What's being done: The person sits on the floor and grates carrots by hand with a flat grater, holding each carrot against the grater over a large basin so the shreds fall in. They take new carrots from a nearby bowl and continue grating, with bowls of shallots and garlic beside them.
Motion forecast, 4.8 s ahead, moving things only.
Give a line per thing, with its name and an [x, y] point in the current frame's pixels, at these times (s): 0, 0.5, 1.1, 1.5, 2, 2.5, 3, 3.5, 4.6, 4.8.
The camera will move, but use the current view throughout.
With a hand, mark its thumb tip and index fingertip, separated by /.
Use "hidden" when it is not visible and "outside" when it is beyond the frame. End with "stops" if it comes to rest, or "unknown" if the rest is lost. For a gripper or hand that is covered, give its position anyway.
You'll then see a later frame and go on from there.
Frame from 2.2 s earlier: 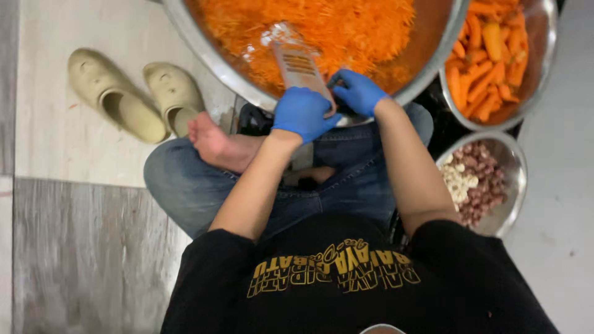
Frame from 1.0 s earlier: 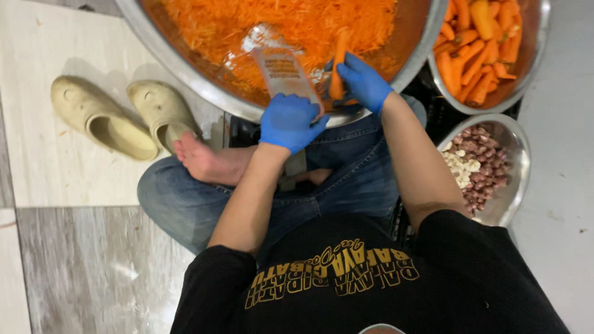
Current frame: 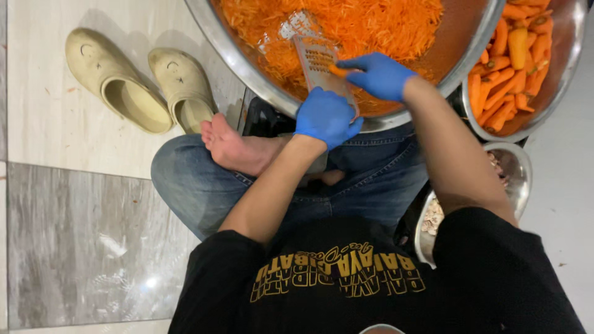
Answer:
peeled carrot: [343, 71] [335, 75] [339, 75] [341, 85] [339, 71] [337, 72] [327, 57] [336, 55] [336, 53] [360, 46]
right hand: [348, 77]/[338, 64] [343, 78]/[334, 68] [340, 74]/[335, 66] [346, 81]/[341, 74] [346, 70]/[346, 64] [341, 68]/[342, 65] [326, 63]/[329, 59] [337, 53]/[336, 49] [334, 57]/[346, 58] [361, 53]/[368, 60]

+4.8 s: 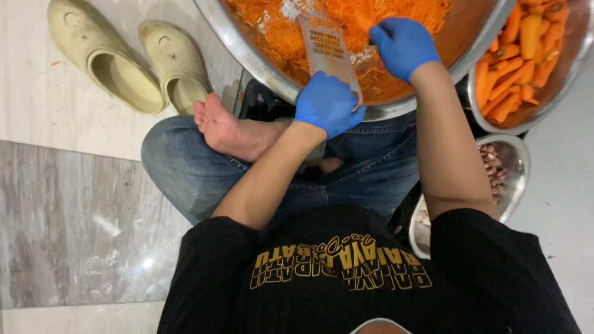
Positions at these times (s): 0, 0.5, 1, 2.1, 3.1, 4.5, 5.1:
peeled carrot: [368, 26] [341, 37] [340, 43] [336, 27] [362, 56] [346, 37] [352, 66]
right hand: [368, 34]/[375, 42] [339, 42]/[354, 49] [340, 46]/[353, 57] [332, 36]/[346, 44] [357, 62]/[368, 54] [343, 38]/[352, 42] [356, 60]/[364, 63]

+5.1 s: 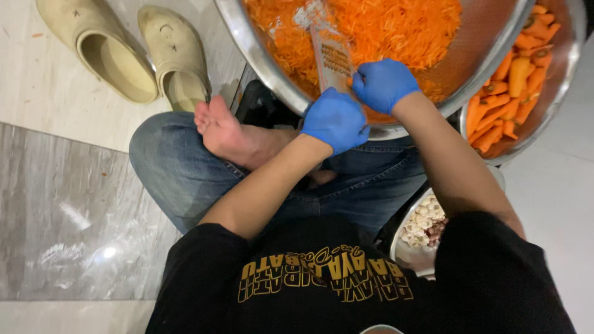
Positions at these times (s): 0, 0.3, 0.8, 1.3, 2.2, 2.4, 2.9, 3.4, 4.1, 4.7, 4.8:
peeled carrot: [353, 81] [341, 49] [337, 56] [351, 76] [348, 55] [348, 64] [357, 78] [355, 77] [344, 72] hidden hidden
left hand: [366, 127]/[351, 125] [364, 130]/[348, 128] [363, 130]/[348, 129] [366, 130]/[351, 127] [366, 128]/[350, 127] [367, 129]/[351, 126] [367, 129]/[352, 127] [366, 129]/[351, 128] [366, 135]/[352, 131] [367, 138]/[352, 135] [366, 140]/[350, 137]
right hand: [357, 75]/[364, 80] [341, 49]/[348, 56] [339, 54]/[347, 62] [348, 78]/[361, 83] [347, 60]/[358, 71] [344, 65]/[355, 73] [352, 79]/[364, 89] [353, 82]/[363, 91] [343, 77]/[355, 85] [346, 76]/[357, 84] [341, 57]/[352, 65]

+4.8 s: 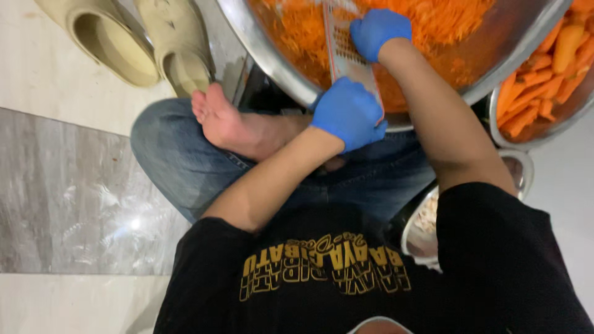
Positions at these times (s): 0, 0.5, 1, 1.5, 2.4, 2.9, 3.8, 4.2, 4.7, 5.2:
right hand: [358, 26]/[370, 34] [354, 26]/[370, 38] [357, 29]/[375, 42] [357, 40]/[376, 53] [352, 37]/[361, 44] [354, 43]/[365, 60] [354, 30]/[367, 51] [360, 9]/[370, 32] [351, 17]/[364, 37] [346, 15]/[358, 34]

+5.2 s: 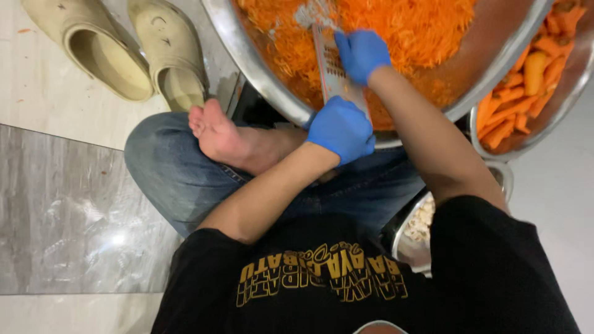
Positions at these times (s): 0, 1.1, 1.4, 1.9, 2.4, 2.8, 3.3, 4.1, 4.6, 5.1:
flat metal grater: [336, 67] [336, 65] [334, 66] [337, 48] [336, 40] [331, 28] [332, 38] [315, 57] [317, 53] [326, 50]
peeled carrot: hidden hidden hidden hidden hidden hidden hidden [507, 109] [509, 110] [403, 88]
left hand: [370, 137]/[356, 134] [373, 134]/[358, 131] [372, 133]/[358, 129] [371, 122]/[358, 116] [362, 95]/[348, 86] [366, 83]/[349, 76] [360, 88]/[343, 78] [316, 93]/[295, 97] [322, 99]/[296, 99] [344, 110]/[331, 97]
right hand: [335, 35]/[346, 52] [339, 62]/[352, 76] [337, 43]/[347, 54] [339, 19]/[350, 24] outside [485, 126]/[485, 134] [501, 101]/[497, 104] [498, 104]/[511, 112] [496, 107]/[520, 104] [401, 113]/[405, 75]

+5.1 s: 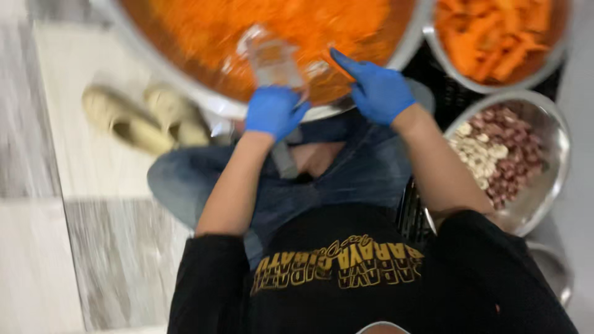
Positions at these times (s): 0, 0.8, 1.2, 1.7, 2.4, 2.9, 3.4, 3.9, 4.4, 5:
flat metal grater: [274, 67] [282, 67] [288, 69] [287, 69] [287, 72] [287, 70] stops
peeled carrot: [342, 65] [303, 53] [318, 75] [318, 74] [314, 79] [317, 79] [316, 72] [319, 68] [312, 59] [309, 56]
left hand: [309, 106]/[298, 101] [328, 112]/[317, 111] [332, 113]/[321, 113] [331, 116]/[318, 116] [328, 117]/[318, 119] stops
right hand: [354, 87]/[334, 54] [308, 61]/[303, 50] [328, 79]/[316, 69] [327, 74]/[316, 68] [322, 82]/[309, 75] [326, 79]/[313, 72] [325, 70]/[313, 66] [329, 70]/[315, 64] [317, 60]/[307, 55] [316, 63]/[309, 52]

